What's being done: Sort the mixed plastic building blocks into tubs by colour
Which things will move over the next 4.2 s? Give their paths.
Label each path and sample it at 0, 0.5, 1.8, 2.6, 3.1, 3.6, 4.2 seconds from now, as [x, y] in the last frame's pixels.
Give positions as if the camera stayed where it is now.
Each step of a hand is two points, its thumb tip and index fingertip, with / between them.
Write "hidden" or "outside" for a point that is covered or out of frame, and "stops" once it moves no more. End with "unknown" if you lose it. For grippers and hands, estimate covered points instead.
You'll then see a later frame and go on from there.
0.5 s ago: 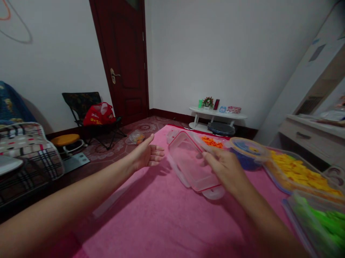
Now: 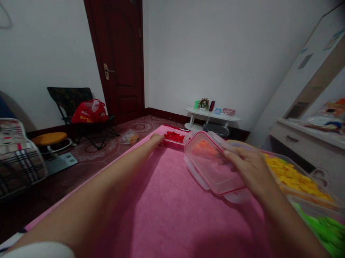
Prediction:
clear lid with red seal: [216, 166] [207, 142] [168, 164] [169, 162] [170, 161] [169, 163] [175, 166]
tub of red blocks: [172, 154] [168, 164] [166, 171] [168, 170] [169, 169] [168, 171] [173, 173]
right hand: [225, 151]/[220, 157] [219, 152]/[211, 138] [190, 170]/[194, 168] [192, 172]/[194, 166] [194, 169]/[195, 162] [191, 172]/[194, 160] [190, 174]/[190, 159]

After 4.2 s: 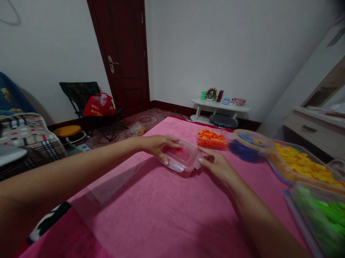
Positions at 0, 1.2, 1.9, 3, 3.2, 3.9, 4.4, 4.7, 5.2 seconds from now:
clear lid with red seal: [182, 153] [178, 150] [178, 150] [177, 123] stops
tub of red blocks: [181, 159] [177, 156] [177, 155] [177, 127] stops
plain clear lid: [114, 184] [114, 184] [114, 184] [114, 184] [114, 184] [114, 184] [114, 196] [115, 197] [108, 203]
tub of orange blocks: [212, 140] [212, 140] [212, 140] [212, 140] [212, 140] [200, 154] [204, 177] stops
left hand: [166, 167]/[184, 149] [161, 158]/[169, 135] [163, 140]/[164, 143] [163, 122]/[161, 122] unknown
right hand: [197, 160]/[197, 147] [190, 169]/[196, 144] [196, 164]/[193, 158] [208, 152]/[209, 145] [218, 151]/[216, 139] [204, 159]/[202, 160] [220, 156]/[215, 160] [231, 150]/[226, 157] [232, 151]/[227, 155]

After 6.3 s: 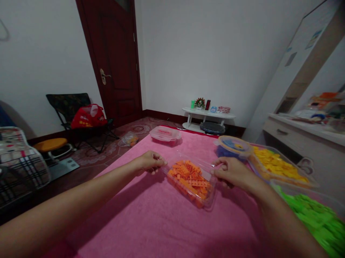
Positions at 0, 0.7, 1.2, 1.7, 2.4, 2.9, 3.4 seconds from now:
plain clear lid: [189, 174] [191, 178] [191, 171] [191, 171] [152, 147] [150, 144] [149, 141]
tub of orange blocks: [190, 181] [191, 183] [191, 177] [191, 177] [152, 151] [150, 149] [149, 146]
left hand: [170, 163]/[163, 166] [173, 165]/[166, 168] [172, 167]/[168, 171] [172, 165]/[169, 169] [137, 145]/[135, 145] unknown
right hand: [211, 172]/[212, 168] [215, 179]/[217, 177] [211, 162]/[211, 167] [210, 161]/[213, 167] [204, 157]/[203, 161] [226, 162]/[224, 153] outside

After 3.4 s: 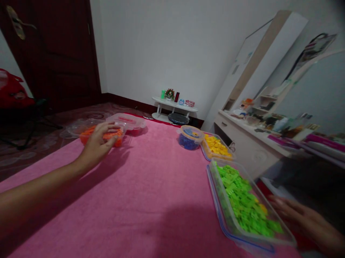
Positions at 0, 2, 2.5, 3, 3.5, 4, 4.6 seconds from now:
tub of green blocks: [245, 201] [148, 189] [140, 190] [134, 197] [150, 196] stops
blue-rimmed lid with writing: [226, 219] hidden hidden [169, 182] [163, 184] [161, 185] [160, 185]
left hand: [118, 136]/[121, 130] [134, 160]/[140, 155] [122, 152]/[136, 152] [121, 155]/[129, 161] [125, 159]/[130, 150] [119, 182]/[135, 158] [114, 190]/[132, 155]

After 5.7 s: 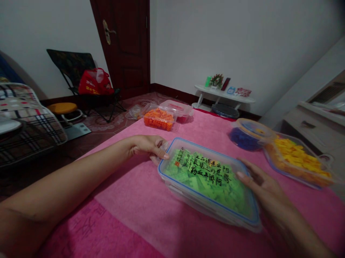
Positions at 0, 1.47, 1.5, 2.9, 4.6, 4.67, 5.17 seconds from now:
tub of green blocks: [208, 185] [210, 188] [211, 188] [221, 204] [223, 171] [226, 170] [227, 173]
blue-rimmed lid with writing: [208, 176] [210, 179] [211, 178] [223, 194] [223, 163] [226, 163] [227, 165]
left hand: [170, 160]/[171, 158] [175, 156]/[176, 143] [176, 154]/[176, 141] [191, 166]/[182, 177] [185, 141]/[183, 142] [186, 138]/[185, 144] [189, 150]/[188, 152]
right hand: [239, 171]/[238, 158] [222, 174]/[226, 157] [224, 173]/[228, 158] [238, 170]/[241, 188] [258, 176]/[260, 162] unknown

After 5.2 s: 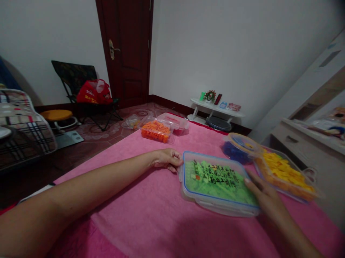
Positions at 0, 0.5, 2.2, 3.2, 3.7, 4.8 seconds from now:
tub of green blocks: [219, 187] [220, 190] [194, 185] [149, 173] [141, 165] [148, 173]
blue-rimmed lid with writing: [219, 179] [220, 183] [194, 176] [149, 165] [143, 158] [149, 165]
left hand: [184, 163]/[183, 165] [187, 182]/[197, 159] [184, 209]/[190, 163] [141, 189]/[161, 159] [171, 191]/[177, 164] [125, 176]/[140, 155]

